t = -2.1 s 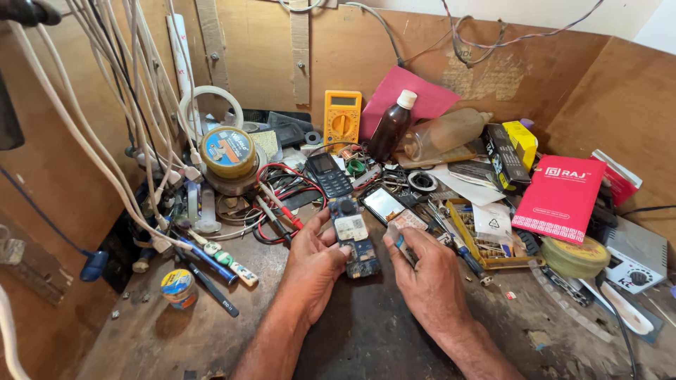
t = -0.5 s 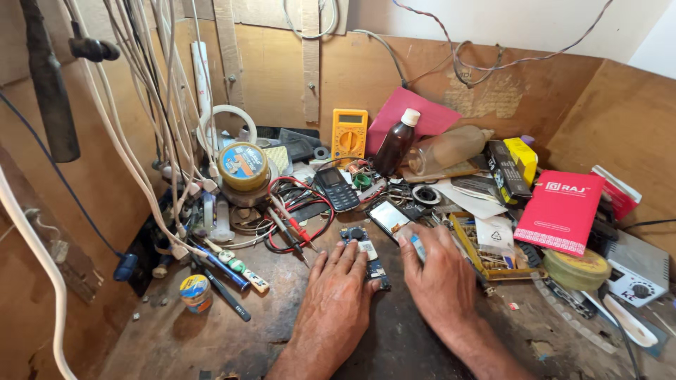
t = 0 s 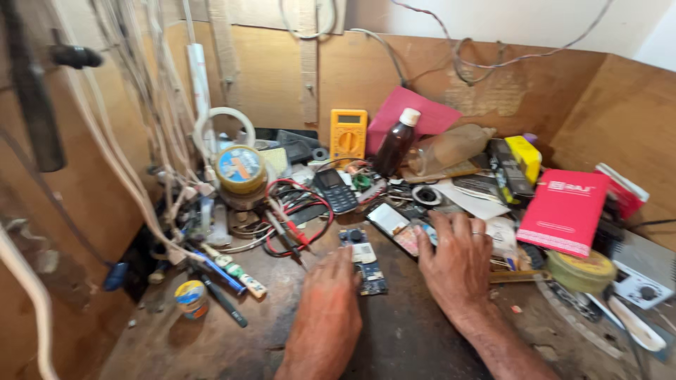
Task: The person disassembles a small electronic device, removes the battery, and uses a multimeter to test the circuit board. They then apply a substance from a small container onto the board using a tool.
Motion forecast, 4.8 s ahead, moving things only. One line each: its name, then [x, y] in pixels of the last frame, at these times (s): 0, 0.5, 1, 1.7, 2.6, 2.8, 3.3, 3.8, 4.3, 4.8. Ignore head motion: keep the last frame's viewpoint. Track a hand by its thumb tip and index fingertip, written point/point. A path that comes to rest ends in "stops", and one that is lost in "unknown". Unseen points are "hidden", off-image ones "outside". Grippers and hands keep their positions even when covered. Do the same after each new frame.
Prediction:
left hand: [356, 280]/[347, 247] [341, 303]/[352, 242] [326, 281]/[327, 230] [338, 277]/[338, 236] [331, 281]/[337, 239] [332, 281]/[338, 239] [332, 279]/[337, 239] [338, 280]/[332, 236] [376, 289]/[316, 222] [345, 278]/[326, 230]
right hand: [416, 234]/[433, 214] [402, 246]/[415, 221] [400, 245]/[415, 212] [400, 247]/[417, 214] [403, 245]/[419, 217] [402, 246]/[419, 219] [404, 246]/[418, 220] [404, 246]/[419, 220] [405, 242]/[420, 217] [408, 240]/[417, 218]

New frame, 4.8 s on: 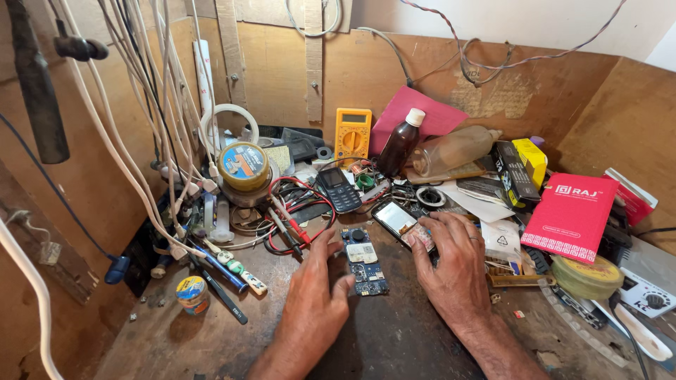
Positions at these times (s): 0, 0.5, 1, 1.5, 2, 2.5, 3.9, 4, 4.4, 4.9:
blue phone circuit board: [363, 261] [372, 271] [359, 260] [355, 256] [355, 241] [355, 244] [355, 260] [355, 259] [353, 260] [362, 263]
left hand: [350, 279]/[331, 229] [352, 283]/[381, 264] [361, 275]/[339, 247] [358, 272]/[342, 242] [353, 252]/[348, 230] [354, 249]/[344, 223] [357, 279]/[345, 242] [357, 280]/[345, 241] [359, 280]/[343, 237] [361, 279]/[349, 232]
right hand: [414, 241]/[424, 219] [416, 240]/[425, 220] [412, 241]/[421, 226] [410, 241]/[418, 226] [409, 242]/[416, 229] [411, 239]/[417, 227] [629, 290]/[649, 273] [631, 288]/[642, 273] [669, 264]/outside [436, 246]/[439, 233]

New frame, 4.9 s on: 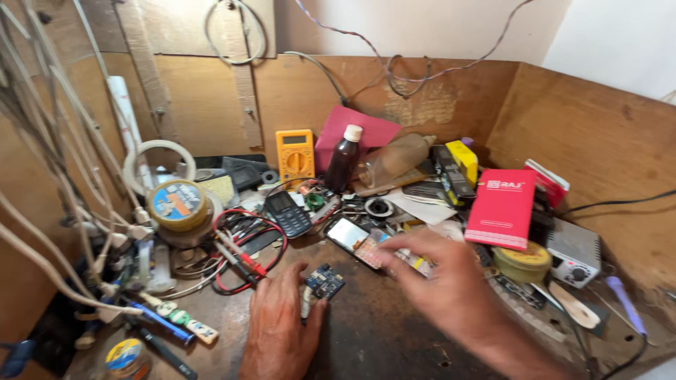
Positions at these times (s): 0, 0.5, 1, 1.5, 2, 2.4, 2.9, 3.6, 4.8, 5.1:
blue phone circuit board: [319, 288] [316, 281] [316, 279] [315, 282] [316, 280] [315, 281] [317, 268] [314, 234] [315, 252] [315, 257]
left hand: [321, 304]/[303, 258] [322, 301]/[292, 247] [322, 298]/[296, 250] [321, 298]/[293, 250] [321, 298]/[300, 252] [321, 299]/[299, 248] [319, 295]/[291, 249] [314, 260]/[315, 246] [311, 269]/[306, 257] [309, 268]/[308, 266]
right hand: [386, 261]/[386, 247] [345, 264]/[339, 271] [346, 269]/[339, 267] [345, 266]/[339, 273] [341, 270]/[339, 272] [343, 266]/[341, 276] [344, 242]/[342, 255] [339, 244]/[336, 255] [333, 266]/[330, 268] [330, 267]/[328, 267]

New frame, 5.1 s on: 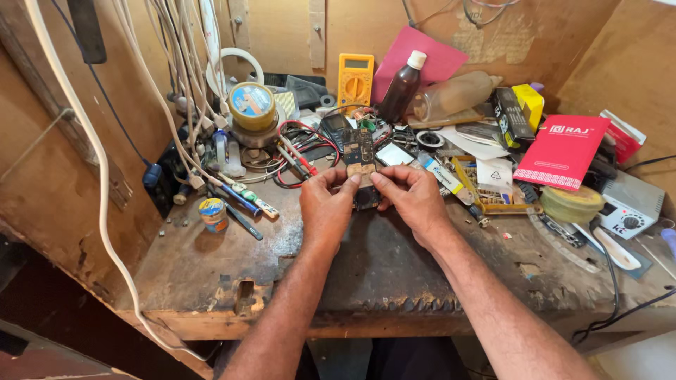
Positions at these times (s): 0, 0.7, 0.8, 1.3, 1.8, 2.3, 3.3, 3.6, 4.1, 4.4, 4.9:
blue phone circuit board: [361, 169] [360, 189] [358, 193] [357, 197] [359, 202] [361, 203] [355, 213] stops
red multimeter probe: [299, 157] [299, 157] [299, 157] [299, 157] [299, 157] [299, 157] [295, 149] [326, 167] [371, 179] [364, 182] [365, 185]
black multimeter probe: [293, 164] [293, 164] [293, 164] [293, 164] [293, 164] [293, 164] [289, 154] [316, 166] [366, 183] [359, 183] [360, 186]
black keypad phone: [338, 131] [338, 131] [338, 131] [338, 131] [338, 131] [338, 131] [338, 131] [338, 131] [338, 131] [338, 131] [354, 146]
left hand: [356, 177]/[354, 176] [350, 179]/[342, 171] [349, 179]/[342, 169] [348, 185]/[344, 170] [350, 189]/[345, 173] [350, 191]/[345, 178] [304, 158]/[276, 151] [335, 163]/[327, 162] [354, 140]/[341, 174] [347, 107]/[325, 121] [362, 131]/[322, 112]
right hand: [374, 178]/[372, 180] [373, 184]/[375, 190] [371, 188]/[370, 198] [370, 189]/[367, 196] [377, 181]/[368, 188] [374, 179]/[368, 189] [365, 193]/[373, 189] [368, 185]/[372, 182] [371, 187]/[374, 174] [368, 189]/[372, 179] [369, 193]/[375, 181]

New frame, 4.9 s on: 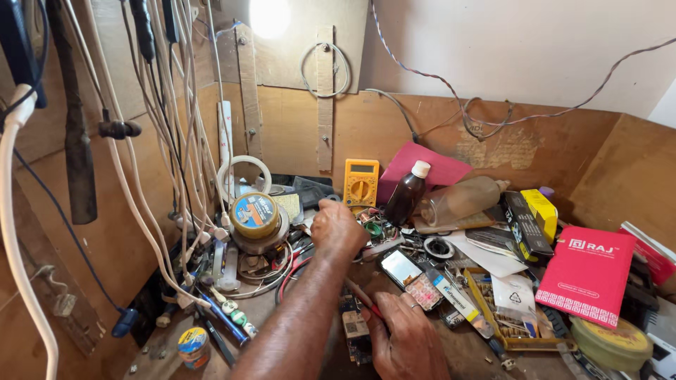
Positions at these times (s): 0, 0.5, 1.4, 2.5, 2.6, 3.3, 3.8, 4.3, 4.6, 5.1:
red multimeter probe: [364, 299] [383, 282] [386, 284] [378, 286] [378, 287] [376, 287] [380, 281] [381, 284] [398, 263] [358, 279]
black multimeter probe: [359, 299] [379, 284] [382, 285] [374, 286] [374, 286] [372, 287] [376, 283] [365, 295] [298, 277] [295, 278]
black keypad phone: [356, 245] [319, 190] hidden hidden hidden [285, 254] stops
left hand: [364, 230]/[324, 211] [327, 211]/[302, 188] [310, 231]/[309, 227] [364, 202]/[364, 197] [366, 196]/[365, 192] [362, 188]/[352, 190] [336, 182]/[338, 180] [382, 282]/[383, 279] [288, 254]/[298, 260] [305, 280]/[299, 270]
right hand: [367, 312]/[374, 297] [383, 296]/[390, 300] [381, 291]/[387, 289] [374, 295]/[382, 293] [374, 295]/[382, 293] [373, 295]/[378, 293] [375, 286]/[383, 291] [388, 293]/[381, 290] [402, 281]/[382, 295] [354, 291]/[356, 285]

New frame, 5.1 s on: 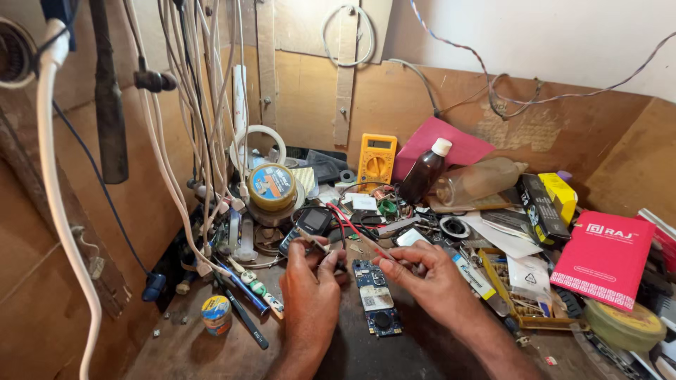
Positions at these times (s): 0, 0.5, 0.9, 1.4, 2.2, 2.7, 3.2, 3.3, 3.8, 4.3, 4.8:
red multimeter probe: [384, 254] [407, 234] [404, 243] [402, 244] [403, 244] [414, 246] stops
black multimeter probe: [322, 250] [324, 244] [327, 241] stops
left hand: [332, 253]/[325, 243] [336, 249]/[330, 240] [340, 246]/[331, 235] stops
right hand: [381, 267]/[381, 261] [395, 242]/[388, 245] [388, 255]/[385, 250] [388, 256]/[386, 252] [386, 257]/[386, 254] [395, 254]/[392, 251] stops

